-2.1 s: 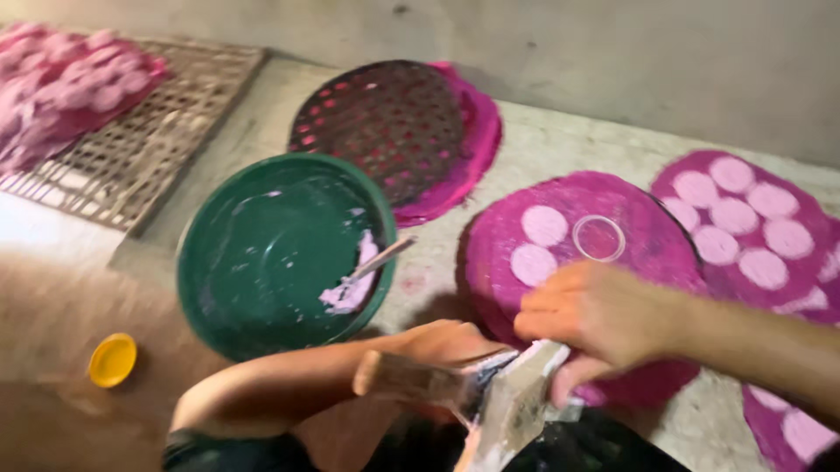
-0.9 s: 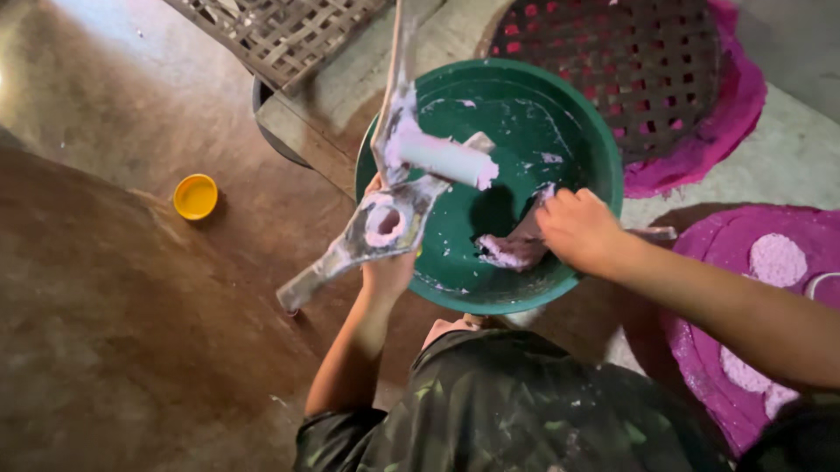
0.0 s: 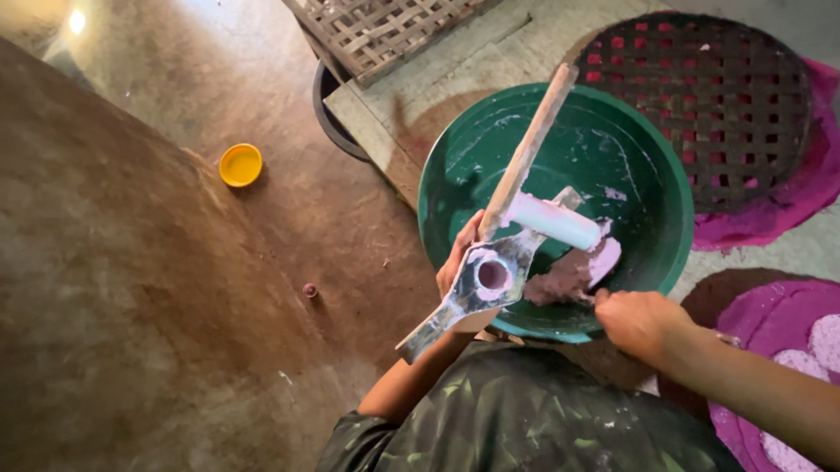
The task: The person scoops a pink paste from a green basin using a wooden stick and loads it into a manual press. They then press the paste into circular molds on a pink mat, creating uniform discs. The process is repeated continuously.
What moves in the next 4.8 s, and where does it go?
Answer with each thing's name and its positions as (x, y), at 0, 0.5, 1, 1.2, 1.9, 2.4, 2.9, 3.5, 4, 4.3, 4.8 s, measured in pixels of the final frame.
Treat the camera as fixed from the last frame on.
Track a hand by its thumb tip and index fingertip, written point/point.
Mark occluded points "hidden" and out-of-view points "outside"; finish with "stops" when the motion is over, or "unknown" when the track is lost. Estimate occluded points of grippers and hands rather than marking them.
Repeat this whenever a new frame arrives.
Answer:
wooden hand press: (496, 256) (494, 252) (484, 232) (473, 199) (533, 207) (505, 169) (525, 159) (543, 210) (525, 204) (533, 219) (506, 179)
wooden stick: (637, 312) (655, 293) (614, 288) (660, 270) (716, 223) (662, 228) (617, 231) (643, 255) (722, 244) (632, 257) (577, 283)
left hand: (514, 259)/(478, 211) (513, 258)/(479, 207) (511, 229)/(479, 191) (476, 205)/(469, 182) (537, 223)/(541, 168) (525, 183)/(510, 137) (539, 186)/(535, 154) (550, 228)/(564, 187) (535, 230)/(539, 180) (537, 222)/(561, 200) (517, 194)/(510, 151)
right hand: (618, 313)/(616, 306) (637, 308)/(627, 301) (596, 298)/(586, 290) (661, 290)/(637, 264) (657, 230)/(639, 220) (654, 248)/(642, 214) (606, 233)/(603, 200) (584, 252)/(586, 249) (672, 255)/(644, 236) (566, 259)/(571, 251) (568, 271)/(557, 234)

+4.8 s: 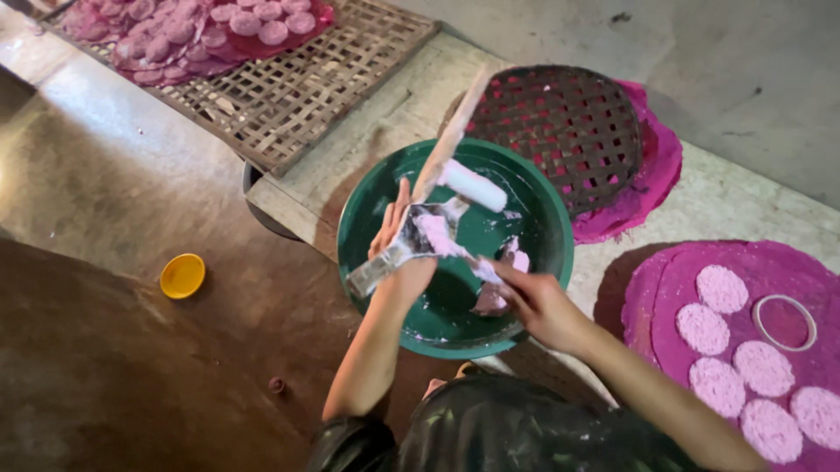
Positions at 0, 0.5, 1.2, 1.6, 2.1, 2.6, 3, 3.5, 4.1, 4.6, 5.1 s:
wooden hand press: (427, 220) (404, 196) (729, 378) outside outside outside outside outside outside (761, 313) (782, 307)
wooden stick: (518, 298) (533, 295) (489, 241) stops
white ring mold: (784, 323) (784, 323) (784, 323) (784, 323) (818, 316) (736, 333) stops
left hand: (441, 232)/(423, 196) (421, 209)/(380, 168) (699, 406)/(703, 379) outside (801, 327)/(821, 322) (726, 272)/(729, 244) (632, 306)/(635, 294) (660, 290)/(634, 250) (759, 242)/(790, 235) (678, 222)/(698, 225) (698, 216)/(716, 224)
right hand: (502, 290)/(483, 258) (528, 308)/(507, 277) outside outside outside outside outside outside outside/(833, 425) (814, 346)/(785, 382) (830, 337)/(801, 361)

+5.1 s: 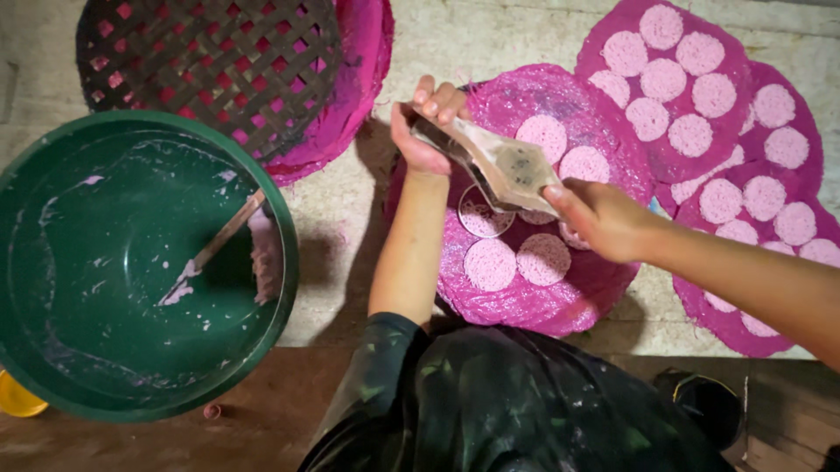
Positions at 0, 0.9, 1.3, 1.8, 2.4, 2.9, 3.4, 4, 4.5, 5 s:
wooden hand press: (509, 170) (511, 164) (610, 183) (751, 232) (704, 206) (517, 137) (504, 140) (503, 133) (512, 115) (606, 123)
white ring mold: (486, 211) (486, 211) (496, 212) (498, 183) (495, 156) (485, 164) (485, 164) (485, 164) (485, 164) (501, 159)
left hand: (397, 104)/(419, 104) (409, 96)/(431, 97) (476, 229)/(484, 160) (489, 215)/(485, 125) (503, 144)/(469, 70) (383, 57)/(421, 77) (392, 76)/(417, 100) (389, 59)/(420, 82) (397, 45)/(428, 66) (497, 178)/(468, 120)
right hand: (551, 188)/(548, 207) (556, 184)/(542, 202) (643, 239)/(593, 206) (782, 304)/(706, 245) (733, 264)/(653, 247) (555, 144)/(563, 177) (539, 149)/(561, 181) (536, 140)/(548, 175) (548, 122)/(559, 147) (638, 176)/(598, 182)

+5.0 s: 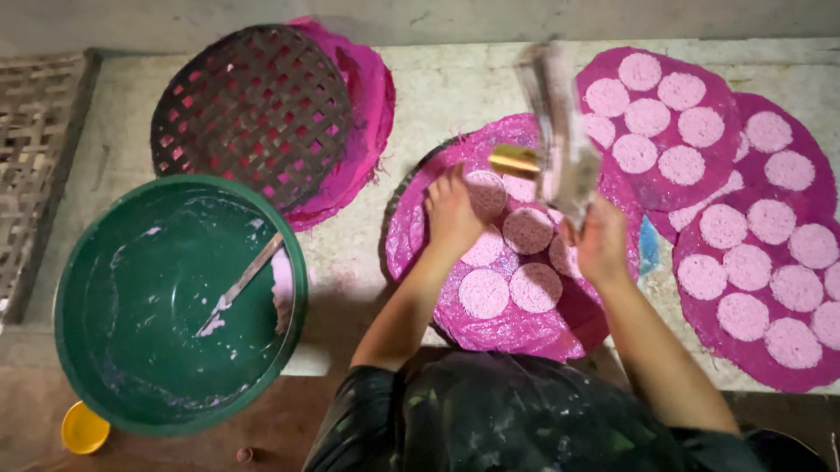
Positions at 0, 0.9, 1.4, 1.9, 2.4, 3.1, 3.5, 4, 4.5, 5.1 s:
wooden hand press: (562, 157) (697, 228) outside outside (74, 423) (154, 457) (159, 457) (238, 416) (230, 401) (125, 410)
wooden stick: (243, 282) (243, 282) (243, 282) (243, 282) (234, 318) (358, 257) (357, 317) (372, 290) (388, 318) (339, 261)
white ring mold: (482, 195) (445, 234) stops
left hand: (484, 213)/(454, 166) (474, 230)/(431, 150) outside/(442, 435) outside/(257, 453) (126, 423)/(113, 405) (212, 422)/(206, 402) (218, 417)/(212, 399) (332, 440)/(337, 427) (319, 419)/(322, 412) (156, 416)/(97, 385)
right hand: (593, 199)/(565, 208) (718, 287)/(674, 268) outside/(483, 381) outside/(413, 425) (208, 333)/(170, 315) (303, 302)/(311, 294) (298, 370)/(292, 366) (307, 343)/(295, 320) (317, 384)/(298, 366) (248, 385)/(202, 363)

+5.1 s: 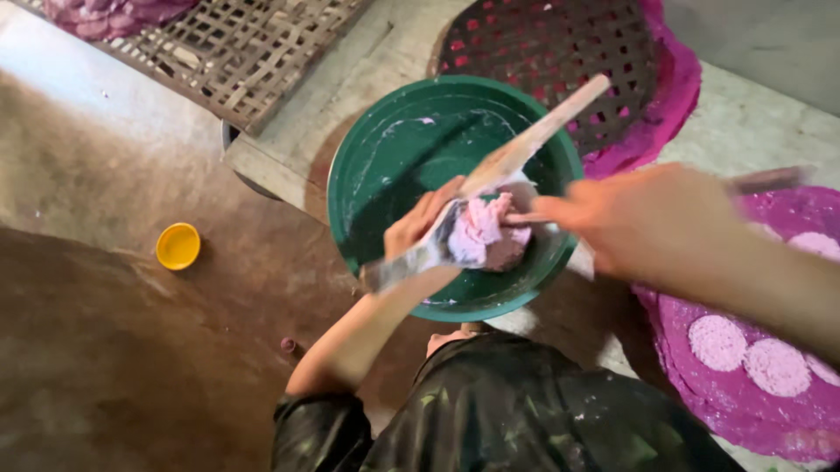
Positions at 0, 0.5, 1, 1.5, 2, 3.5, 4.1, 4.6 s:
wooden hand press: (459, 216) (449, 216) (456, 211) (439, 202) (420, 184) (344, 115) (661, 277) (831, 310)
wooden stick: (637, 201) (645, 230) (620, 215) (604, 208) (621, 191) (550, 220) (507, 160) (507, 160)
left hand: (471, 235)/(460, 184) (469, 235)/(462, 184) (467, 227)/(454, 171) (463, 222)/(442, 156) (443, 196)/(404, 136) (379, 143)/(367, 123) (651, 303)/(648, 271) (811, 327)/outside
right hand: (603, 248)/(553, 212) (579, 254)/(569, 235) (545, 244)/(537, 230) (527, 234)/(524, 219) (602, 225)/(565, 189) (536, 228)/(539, 224) (776, 314)/outside outside

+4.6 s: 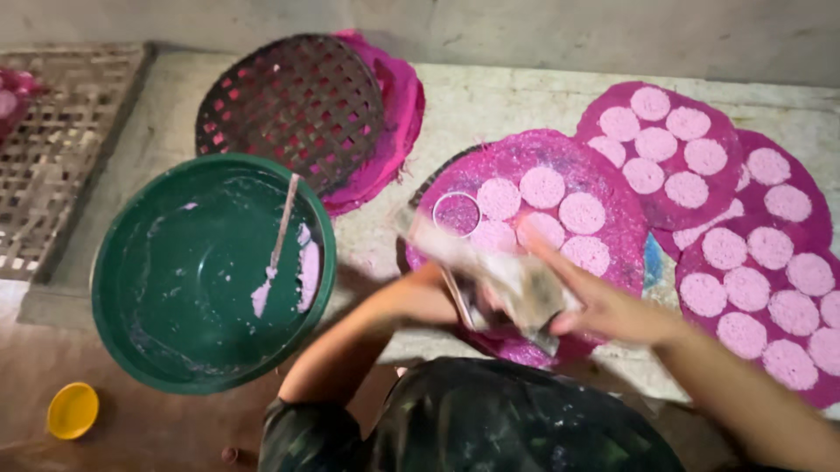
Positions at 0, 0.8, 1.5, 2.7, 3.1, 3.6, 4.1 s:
wooden hand press: (509, 288) (455, 179) (449, 174) (473, 182) (580, 204) (629, 229) (638, 253)
left hand: (494, 314)/(514, 288) (357, 130)/(370, 135) (365, 119)/(376, 128) (413, 157)/(427, 155) (430, 199)/(440, 187) (430, 203)/(428, 200) (430, 213)/(448, 196)
right hand: (567, 315)/(535, 285) (490, 183)/(509, 228) (478, 184)/(484, 203) (503, 216)/(494, 230) (598, 253)/(562, 223) (639, 286)/(610, 244) (648, 311)/(614, 264)

